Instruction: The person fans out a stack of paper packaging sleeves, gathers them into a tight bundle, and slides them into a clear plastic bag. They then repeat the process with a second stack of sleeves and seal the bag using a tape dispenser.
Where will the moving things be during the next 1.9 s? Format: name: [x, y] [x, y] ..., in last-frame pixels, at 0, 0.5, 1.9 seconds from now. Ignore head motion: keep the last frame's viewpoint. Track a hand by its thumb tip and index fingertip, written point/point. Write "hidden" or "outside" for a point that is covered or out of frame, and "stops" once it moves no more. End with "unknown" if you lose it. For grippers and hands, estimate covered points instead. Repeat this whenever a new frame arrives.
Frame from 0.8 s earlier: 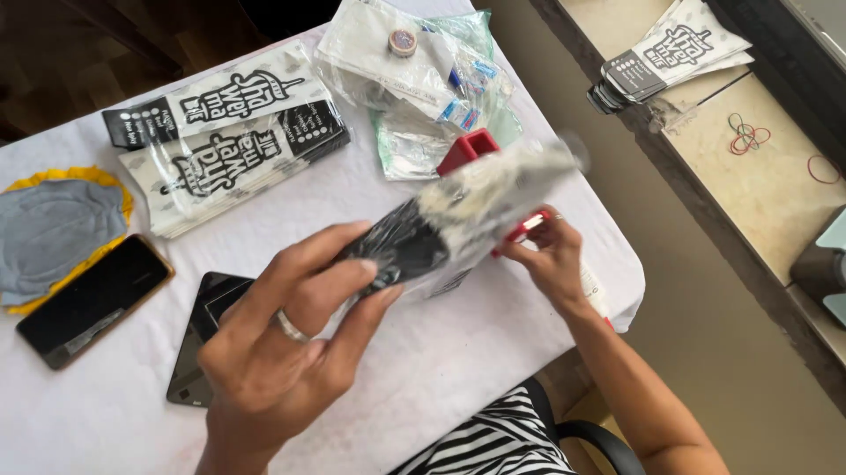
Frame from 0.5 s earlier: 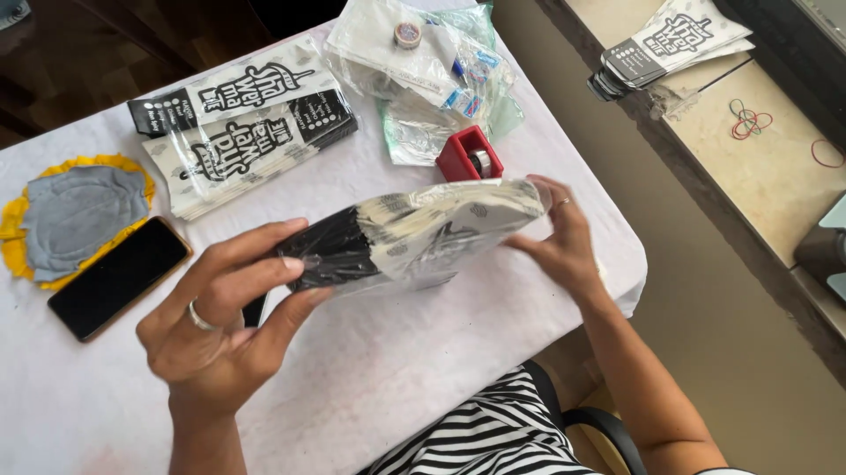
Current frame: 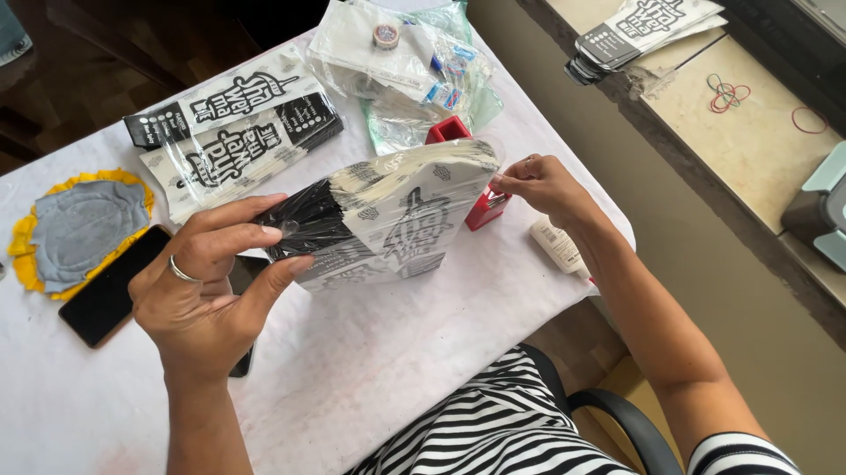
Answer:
left hand: [313, 257]/[268, 240] [315, 257]/[273, 239] [307, 242]/[263, 221]
right hand: [494, 181]/[496, 191] [499, 192]/[508, 193] [510, 233]/[513, 237]

